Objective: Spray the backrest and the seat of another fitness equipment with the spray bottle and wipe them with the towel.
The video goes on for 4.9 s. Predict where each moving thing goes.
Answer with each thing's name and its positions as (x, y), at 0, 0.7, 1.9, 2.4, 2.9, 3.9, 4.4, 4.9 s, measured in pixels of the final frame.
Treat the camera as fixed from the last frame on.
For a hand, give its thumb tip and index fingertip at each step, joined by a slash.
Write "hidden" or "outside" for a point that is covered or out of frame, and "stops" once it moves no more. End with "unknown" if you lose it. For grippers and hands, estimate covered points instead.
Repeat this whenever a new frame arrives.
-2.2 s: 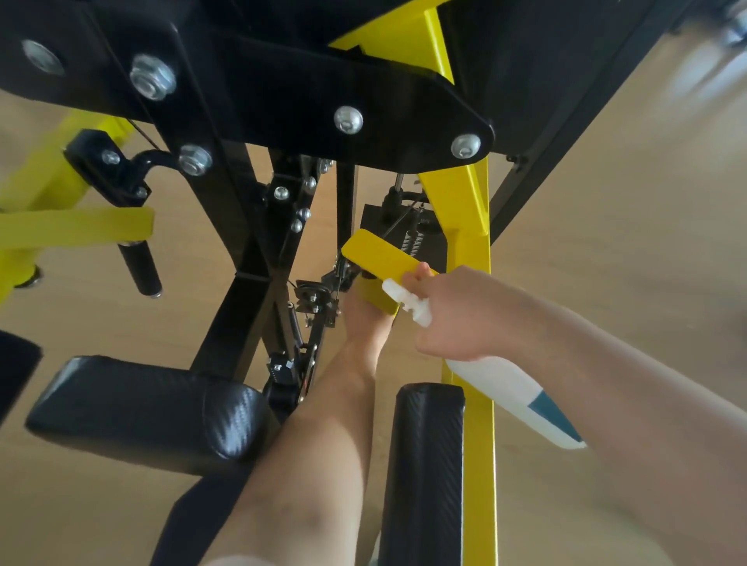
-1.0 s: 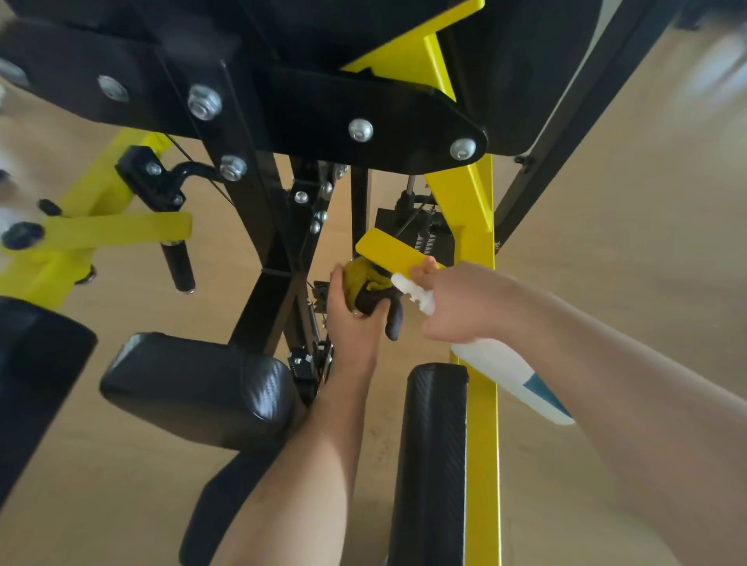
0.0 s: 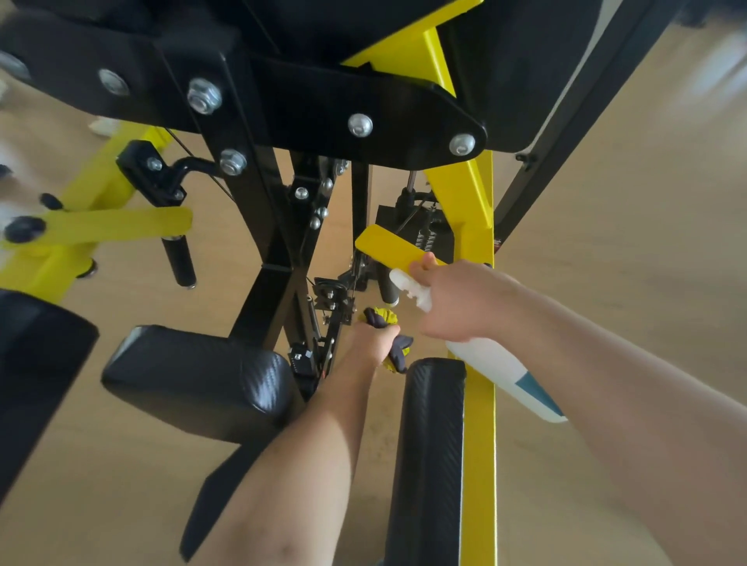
white spray bottle with teal label: (487, 358) (486, 380) outside outside outside outside (275, 535) (270, 559)
yellow and dark grey towel: (388, 330) (368, 345) (100, 543) (139, 552) (155, 532) (211, 507) (217, 505) (227, 501)
left hand: (399, 326)/(387, 334) (407, 351)/(390, 326) (102, 540)/(112, 550) (133, 501)/(143, 529) (152, 500)/(163, 505) (216, 485)/(226, 487) (219, 486)/(216, 488) (232, 526)/(232, 479)
right hand: (433, 315)/(413, 261) (430, 352)/(416, 322) outside outside/(229, 562) (234, 526)/(247, 512) (231, 527)/(241, 518) (260, 481)/(270, 480) (249, 505)/(262, 496)

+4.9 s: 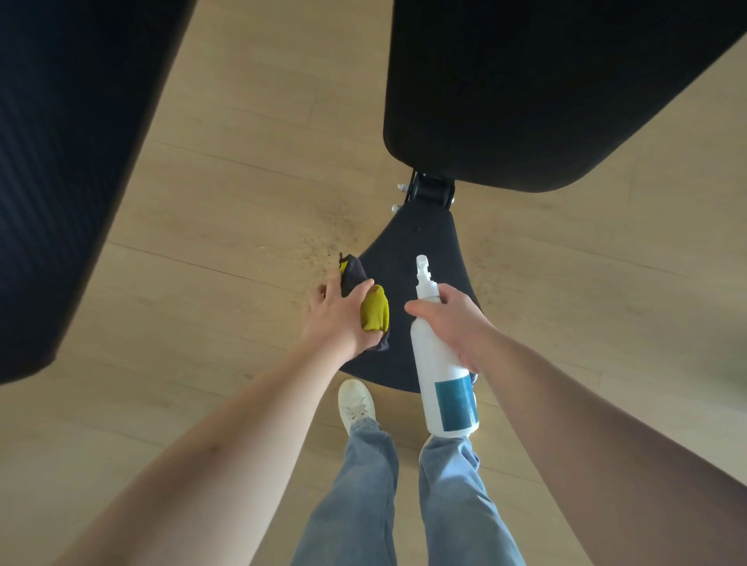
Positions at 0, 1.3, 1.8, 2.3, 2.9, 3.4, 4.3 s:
white spray bottle with teal label: (440, 359) (478, 449) (426, 468) (368, 455) (445, 482) (486, 476) (509, 414)
yellow and dark grey towel: (366, 302) (367, 343) (352, 344) (279, 366) (331, 355) (412, 348) (479, 284)
left hand: (377, 327)/(367, 280) (369, 349)/(366, 322) (352, 361)/(345, 315) (278, 379)/(273, 335) (335, 370)/(325, 329) (413, 361)/(410, 323) (482, 293)/(484, 282)
right hand: (409, 301)/(418, 295) (454, 377)/(461, 373) (380, 399)/(393, 386) (312, 392)/(332, 385) (398, 411)/(411, 409) (456, 398)/(462, 403) (484, 348)/(488, 352)

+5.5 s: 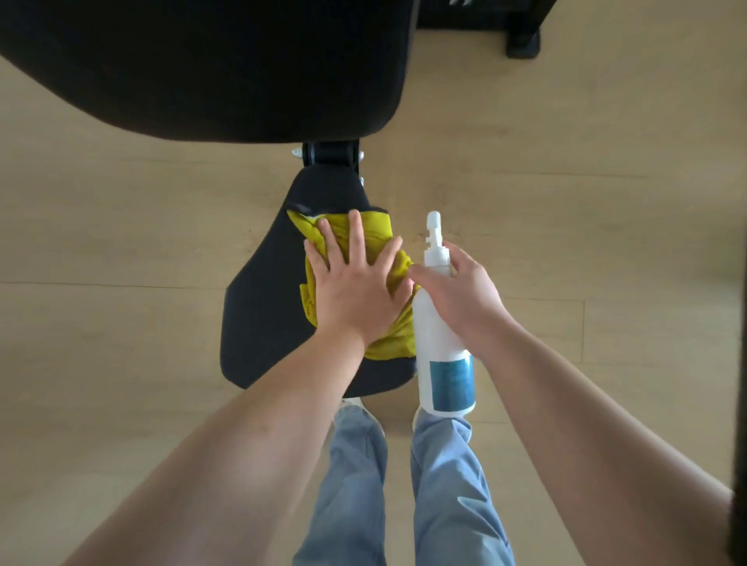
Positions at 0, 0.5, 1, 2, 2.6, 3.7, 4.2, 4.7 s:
white spray bottle with teal label: (441, 333) (446, 318) (455, 316) (396, 336) (380, 313) (381, 314) (383, 313) (361, 315)
yellow and dark grey towel: (356, 274) (375, 314) (362, 268) (309, 316) (322, 231) (314, 226) (320, 220) (292, 274)
left hand: (411, 271)/(394, 232) (415, 291)/(413, 268) (427, 280)/(411, 266) (343, 319)/(303, 268) (324, 170)/(301, 167) (308, 177)/(302, 183) (343, 220)/(323, 206) (288, 276)/(272, 276)
right hand: (414, 263)/(423, 251) (425, 252)/(436, 248) (424, 258)/(435, 253) (361, 274)/(366, 275) (358, 251)/(365, 254) (369, 248)/(374, 250) (370, 244)/(376, 249) (338, 252)/(346, 256)

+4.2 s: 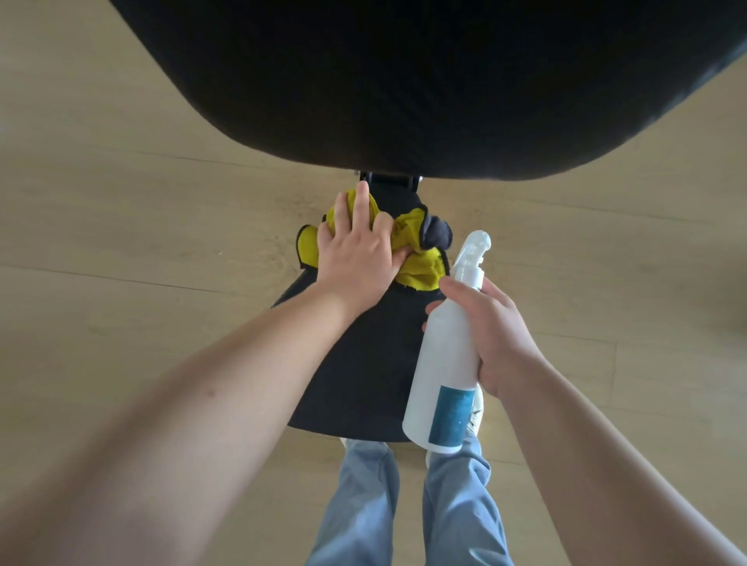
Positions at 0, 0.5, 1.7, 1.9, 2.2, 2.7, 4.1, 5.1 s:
white spray bottle with teal label: (447, 354) (429, 356) (401, 395) (427, 415) (477, 422) (549, 434) (494, 466) (386, 409)
yellow and dark grey towel: (376, 242) (342, 297) (308, 385) (331, 335) (325, 368) (438, 316) (388, 381) (313, 336)
left hand: (401, 245)/(379, 228) (340, 301)/(318, 297) (343, 399)/(321, 407) (339, 333)/(316, 331) (360, 401)/(338, 394) (484, 354)/(461, 336) (412, 435)/(440, 409) (329, 327)/(307, 318)
right hand: (439, 277)/(442, 281) (408, 284)/(414, 288) (372, 321)/(382, 319) (384, 343)/(395, 345) (442, 339)/(445, 341) (519, 354)/(518, 357) (459, 381)/(467, 376) (348, 338)/(354, 319)

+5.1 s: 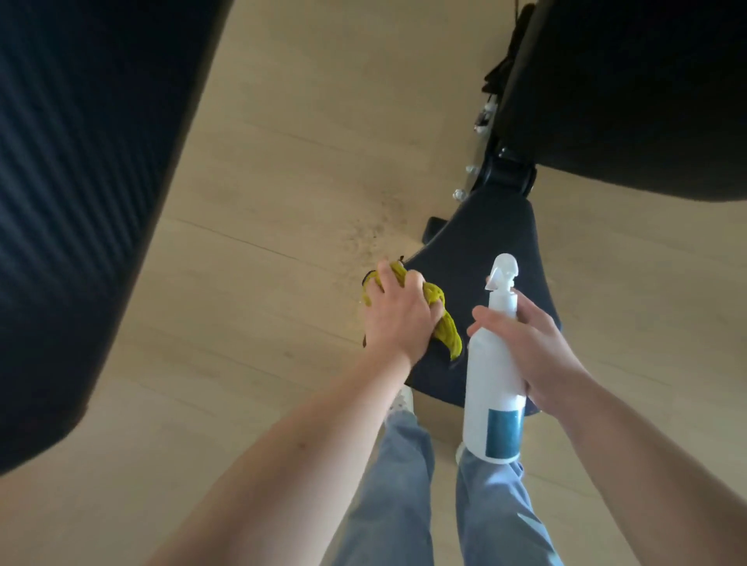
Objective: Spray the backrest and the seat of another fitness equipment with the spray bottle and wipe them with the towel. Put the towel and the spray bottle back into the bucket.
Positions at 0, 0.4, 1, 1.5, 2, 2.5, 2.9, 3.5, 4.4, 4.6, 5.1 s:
white spray bottle with teal label: (494, 369) (515, 345) (548, 348) (592, 358) (633, 406) (602, 467) (571, 523) outside outside hidden hidden
yellow and dark grey towel: (418, 303) (434, 285) (488, 208) (499, 290) (537, 260) (446, 332) (363, 341) (401, 395) outside outside outside
left hand: (435, 299)/(414, 287) (449, 282)/(431, 269) (515, 221)/(497, 202) (530, 371)/(535, 318) (561, 320)/(541, 305) (418, 397)/(417, 389) (356, 382)/(363, 371) (406, 388)/(393, 368) outside outside outside
right hand: (471, 305)/(475, 292) (496, 287)/(499, 287) (526, 291)/(531, 294) (564, 294)/(570, 288) (600, 334)/(610, 334) (571, 375)/(571, 351) (517, 391)/(538, 362) (565, 447)/(574, 379) outside outside outside

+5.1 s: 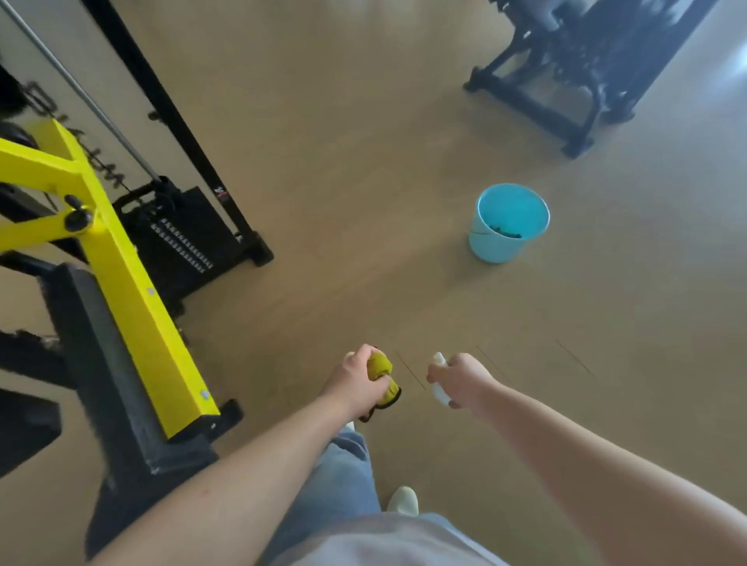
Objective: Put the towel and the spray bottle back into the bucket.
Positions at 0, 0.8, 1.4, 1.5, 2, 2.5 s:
white spray bottle with teal label: (441, 383) (481, 177) (513, 163) (512, 177) (487, 240) (489, 230)
yellow and dark grey towel: (381, 376) (438, 166) (490, 141) (493, 154) (477, 211) (492, 209)
left hand: (386, 377)/(382, 361) (436, 169)/(446, 158) (490, 142)/(496, 139) (493, 155)/(499, 153) (475, 210)/(482, 210) (494, 209)/(498, 203)
right hand: (435, 370)/(434, 385) (487, 191)/(483, 198) (509, 177)/(503, 179) (506, 193)/(501, 195) (484, 249)/(479, 251) (500, 219)/(494, 221)

